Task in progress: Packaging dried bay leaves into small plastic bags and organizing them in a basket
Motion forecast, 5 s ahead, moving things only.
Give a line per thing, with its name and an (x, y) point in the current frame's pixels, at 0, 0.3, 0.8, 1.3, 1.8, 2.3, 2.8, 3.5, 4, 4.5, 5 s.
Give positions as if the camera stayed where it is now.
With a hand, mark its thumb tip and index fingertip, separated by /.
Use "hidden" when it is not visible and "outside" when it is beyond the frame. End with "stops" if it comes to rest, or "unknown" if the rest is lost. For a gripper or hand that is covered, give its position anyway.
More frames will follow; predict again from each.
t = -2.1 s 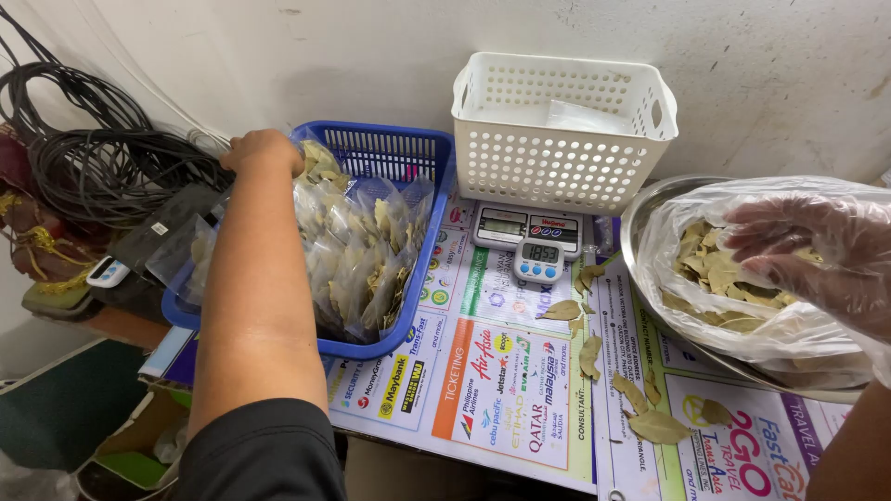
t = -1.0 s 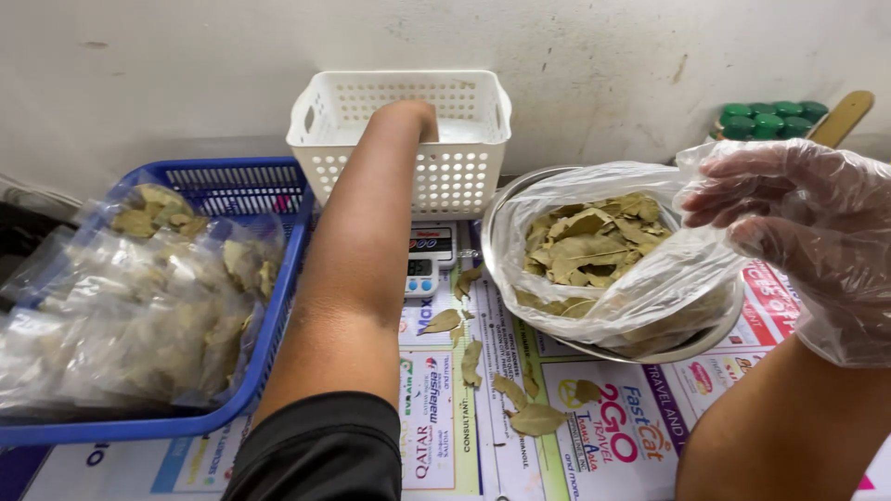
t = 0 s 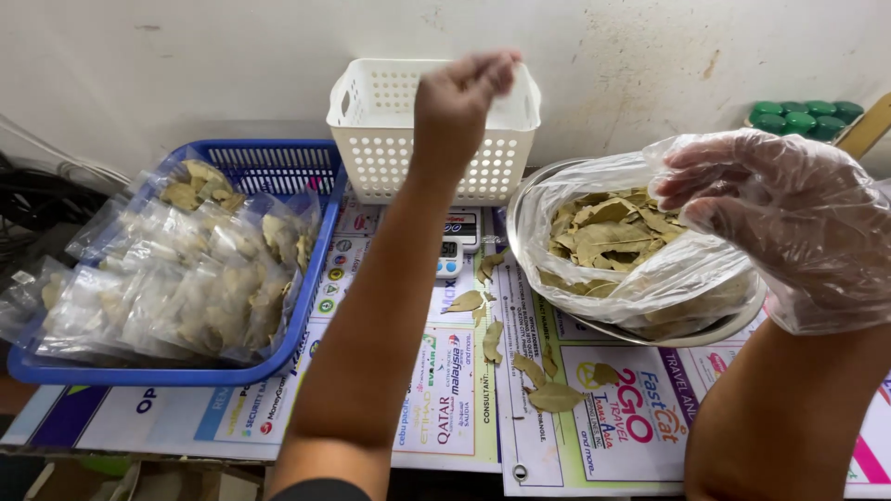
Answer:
small clear plastic bag: (507, 86) (481, 219) (491, 245) (510, 257) (502, 250) (498, 250) (499, 263) stops
left hand: (505, 70)/(513, 61) (493, 220)/(482, 231) (496, 256)/(482, 257) (508, 282)/(499, 264) (524, 293)/(482, 193) (507, 285)/(498, 205) (503, 297)/(502, 209) (511, 313)/(489, 201) (517, 313)/(489, 204) (516, 318)/(494, 209) (512, 317)/(500, 211)
right hand: (686, 208)/(677, 163) (648, 230)/(625, 191) (537, 266)/(512, 243) (535, 289)/(509, 251) (506, 238)/(482, 239) (504, 271)/(476, 275) (515, 251)/(510, 270) (677, 209)/(668, 204) (600, 272)/(581, 231) (633, 258)/(618, 227) (613, 254)/(585, 233)

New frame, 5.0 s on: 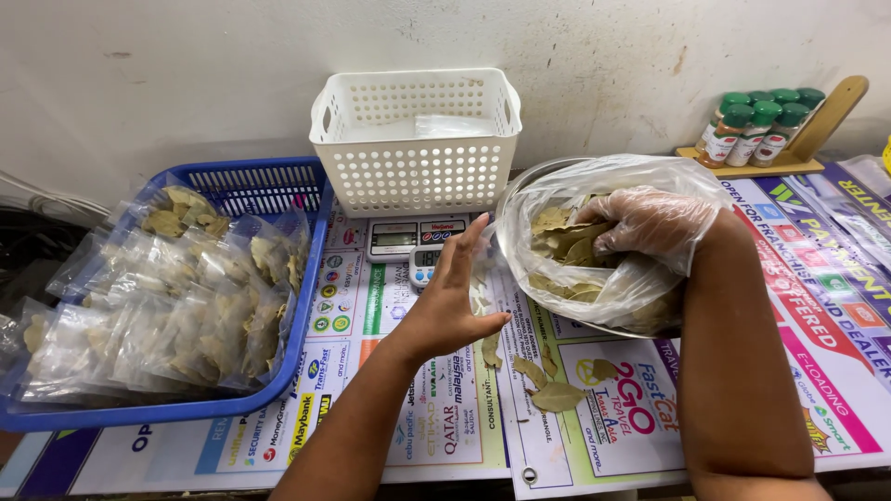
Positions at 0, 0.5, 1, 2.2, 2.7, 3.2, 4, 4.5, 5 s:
small clear plastic bag: (486, 264) (486, 266) (487, 263) (496, 271) (497, 268) (500, 270) (506, 276) (474, 251) (476, 249)
handful of dried bay leaves: (585, 237) (601, 186) (574, 219) (507, 265) (505, 262) (508, 265) hidden hidden hidden
handful of dried bay leaves: hidden hidden hidden hidden hidden (608, 174) (545, 246) hidden hidden
left hand: (507, 321)/(487, 217) (505, 320)/(489, 219) (502, 311)/(485, 219) (518, 311)/(482, 218) (514, 307)/(480, 218) (517, 312)/(483, 219) (515, 320)/(477, 224) (510, 298)/(447, 204) (491, 304)/(467, 204)
right hand: (600, 250)/(572, 232) (611, 201)/(593, 177) (594, 236)/(569, 210) (620, 216)/(609, 206) (609, 264)/(605, 256) (619, 181)/(610, 156) (538, 242)/(531, 217) (587, 180)/(576, 169) (608, 263)/(567, 247)

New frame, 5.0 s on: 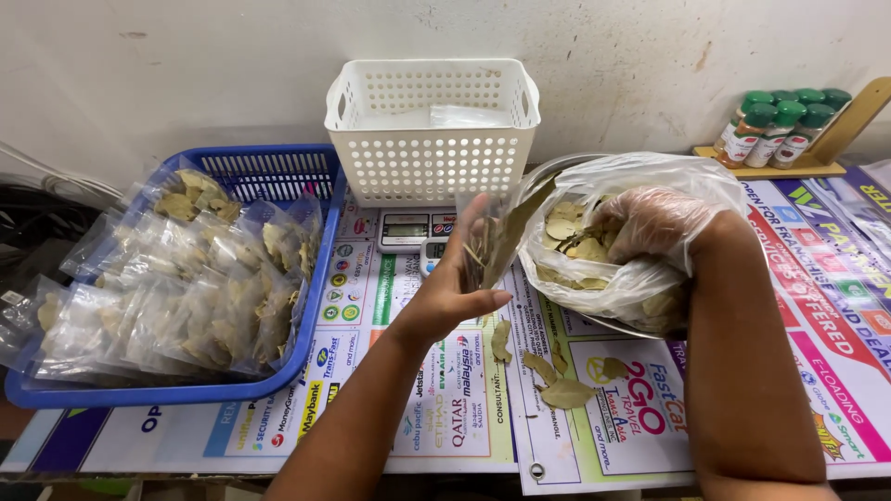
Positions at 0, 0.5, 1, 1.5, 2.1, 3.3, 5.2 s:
small clear plastic bag: (491, 242) (512, 268) (518, 267) (517, 262) (512, 255) (493, 254) (194, 200)
handful of dried bay leaves: hidden (632, 171) (542, 249) (541, 237) hidden hidden hidden
left hand: (506, 298)/(483, 197) (534, 317)/(495, 213) (539, 312)/(482, 213) (535, 306)/(481, 212) (530, 294)/(476, 205) (489, 270)/(475, 191) (292, 90)/(288, 80)
right hand: (623, 261)/(581, 243) (629, 174)/(632, 155) (554, 228)/(541, 198) (555, 200)/(553, 192) (527, 224)/(522, 222) (524, 253)/(523, 241) unknown

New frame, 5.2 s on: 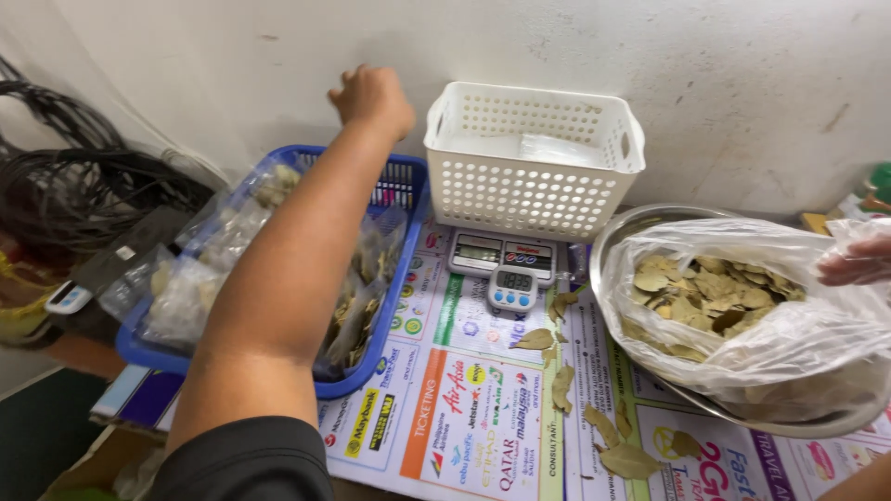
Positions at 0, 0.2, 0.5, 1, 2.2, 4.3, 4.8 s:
small clear plastic bag: hidden hidden hidden (502, 135) (612, 288) (618, 317) (719, 343)
large plastic bag of bay leaves: (738, 313) (738, 313) (738, 313) (738, 313) (738, 313) (774, 321) (787, 329)
left hand: (393, 105)/(390, 94) (482, 112)/(481, 106) (538, 159)/(518, 142) (517, 113)/(484, 113) (598, 288)/(612, 279) (643, 372)/(621, 255) (703, 389)/(745, 308)

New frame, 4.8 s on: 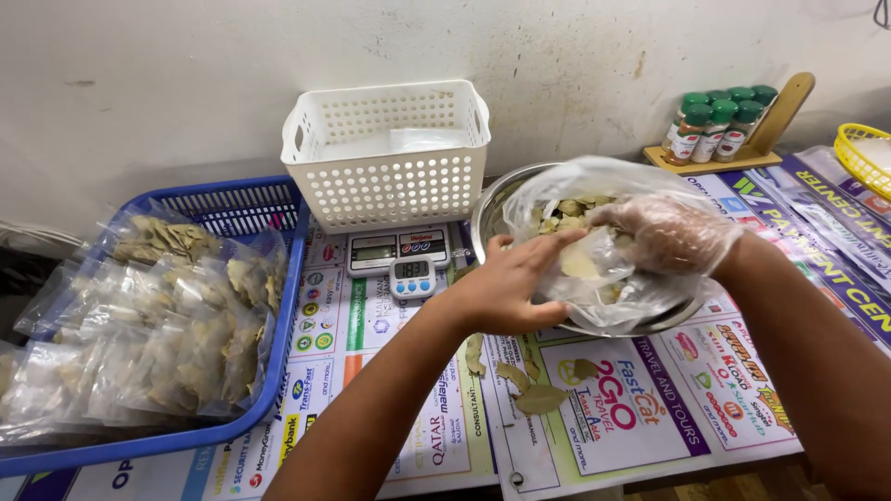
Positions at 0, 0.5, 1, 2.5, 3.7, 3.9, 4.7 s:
small clear plastic bag: (574, 267) (585, 287) (567, 290) (447, 262) (466, 280) (467, 287) (456, 270)
large plastic bag of bay leaves: (613, 239) (632, 260) (615, 252) (571, 250) stops
left hand: (568, 308)/(588, 233) (567, 346)/(597, 259) (544, 349)/(574, 256) (438, 277)/(444, 266) (487, 316)/(432, 231) (475, 316)/(447, 236) (470, 311)/(425, 229)
right hand: (614, 262)/(588, 227) (648, 309)/(601, 237) (608, 267)/(584, 223) (605, 244)/(581, 208) (473, 266)/(466, 274) (460, 284)/(461, 284) (602, 262)/(584, 227)

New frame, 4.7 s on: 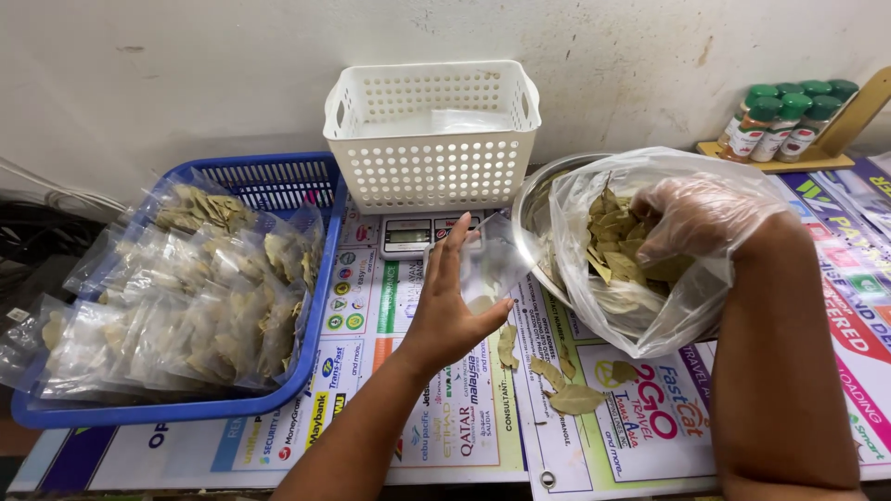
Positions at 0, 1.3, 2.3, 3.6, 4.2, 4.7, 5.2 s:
small clear plastic bag: (496, 260) (507, 278) (498, 273) (497, 274) (499, 276) (508, 281) (508, 277)
handful of dried bay leaves: hidden (604, 177) (528, 212) (495, 282) (498, 284) (501, 291) hidden
handful of dried bay leaves: hidden hidden hidden hidden (650, 216) (599, 202) (528, 255)
left hand: (508, 304)/(467, 216) (524, 328)/(486, 227) (518, 318)/(469, 222) (518, 317)/(470, 220) (519, 319)/(473, 220) stops
right hand: (653, 262)/(634, 224) (628, 183)/(615, 146) (510, 222)/(520, 196) (655, 254)/(608, 207) (668, 233)/(668, 219) (612, 225)/(606, 204) (543, 249)/(522, 242)

